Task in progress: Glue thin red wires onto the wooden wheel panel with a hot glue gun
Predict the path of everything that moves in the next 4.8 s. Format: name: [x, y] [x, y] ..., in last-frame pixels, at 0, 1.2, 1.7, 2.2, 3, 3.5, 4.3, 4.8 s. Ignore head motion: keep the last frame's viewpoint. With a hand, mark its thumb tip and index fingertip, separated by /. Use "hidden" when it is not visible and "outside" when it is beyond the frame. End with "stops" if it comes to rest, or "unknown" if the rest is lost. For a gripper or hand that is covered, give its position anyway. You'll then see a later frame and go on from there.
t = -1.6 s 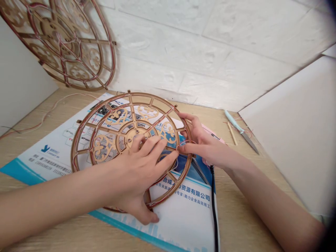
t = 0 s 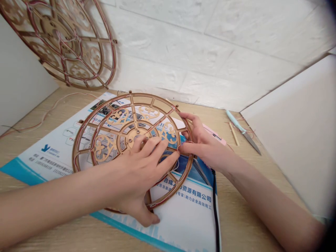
round wooden wheel panel: [134, 142] [134, 142] [135, 141] [135, 141] [135, 141] [135, 143] [135, 144] [146, 144]
left hand: [154, 220]/[177, 152] [152, 222]/[176, 155] [153, 220]/[176, 156] [152, 221]/[175, 155] [154, 220]/[176, 154] [153, 223]/[175, 154] [153, 228]/[178, 154] [157, 174]/[157, 157]
right hand: [179, 147]/[176, 117] [180, 150]/[180, 117] [180, 153]/[182, 115] [181, 151]/[187, 122] [179, 149]/[186, 123] [179, 150]/[184, 125] [178, 149]/[185, 120] [179, 146]/[186, 121]

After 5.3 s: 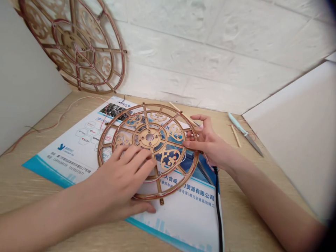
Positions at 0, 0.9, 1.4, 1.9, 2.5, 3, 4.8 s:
round wooden wheel panel: [150, 142] [145, 135] [144, 136] [143, 135] [144, 135] [144, 134] [141, 131]
pink hot glue gun: [212, 160] [212, 160] [212, 160] [212, 160] [216, 140] [252, 127] hidden
left hand: [153, 205]/[155, 167] [140, 181]/[147, 158] [142, 180]/[149, 157] [140, 179]/[150, 157] [141, 180]/[151, 158] [145, 179]/[152, 158] [138, 175]/[144, 162]
right hand: [181, 142]/[191, 120] [236, 205]/[209, 183] unknown

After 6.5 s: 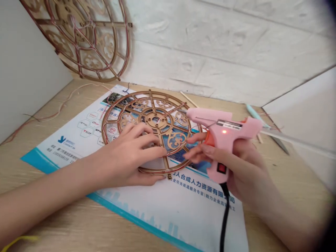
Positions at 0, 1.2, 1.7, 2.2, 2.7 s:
pink hot glue gun: [223, 133] [199, 141] [202, 135] [198, 135] [194, 136]
left hand: [161, 170]/[167, 155] [162, 176]/[167, 160] [161, 177]/[167, 161] [161, 176]/[169, 160] [160, 176]/[165, 161]
right hand: [198, 142]/[196, 142] [182, 161]/[187, 142] [189, 148]/[198, 126] [190, 151]/[190, 128] [184, 154]/[183, 130]

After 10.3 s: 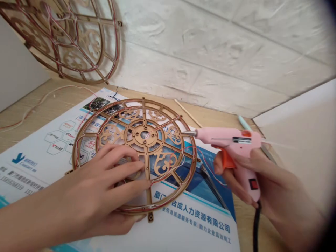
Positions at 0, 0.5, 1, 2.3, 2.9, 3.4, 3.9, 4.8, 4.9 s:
round wooden wheel panel: [143, 141] [144, 140] [144, 141] [146, 143] [143, 142] [144, 145] [148, 153] [150, 155] [150, 156]
pink hot glue gun: [237, 147] [235, 156] [239, 152] [232, 160] stops
long thin wooden stick: [188, 113] [188, 113] [188, 113] [188, 113] [188, 114] [187, 77] [232, 147] hidden hidden
left hand: [137, 197]/[152, 184] [140, 195]/[155, 184] [141, 196]/[154, 185] [149, 204]/[159, 189] [146, 202]/[158, 188] [149, 208]/[160, 190] [152, 222]/[165, 202] [152, 234]/[164, 210] [152, 233]/[166, 209]
right hand: [231, 148]/[241, 182] [225, 162]/[222, 191] [234, 142]/[220, 166] [242, 131]/[232, 136] [177, 114]/[180, 108] [186, 89]/[185, 85] [271, 129]/[217, 153] unknown

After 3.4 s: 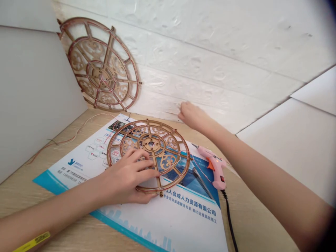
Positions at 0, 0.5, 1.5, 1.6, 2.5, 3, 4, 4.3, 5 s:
round wooden wheel panel: [151, 147] [153, 152] [154, 154] [154, 155] [154, 153] [151, 146] [152, 143] stops
long thin wooden stick: [179, 106] [201, 146] hidden hidden [209, 133] [190, 141] [189, 140] [201, 138] [196, 138]
left hand: [153, 189]/[160, 176] [155, 196]/[163, 181] [155, 202]/[162, 186] [155, 201]/[163, 185] [154, 191]/[164, 183] [157, 165]/[158, 158] [157, 136]/[166, 137] [157, 142]/[162, 145] [160, 141]/[165, 145]
right hand: [178, 114]/[178, 111] [203, 132]/[192, 148] unknown

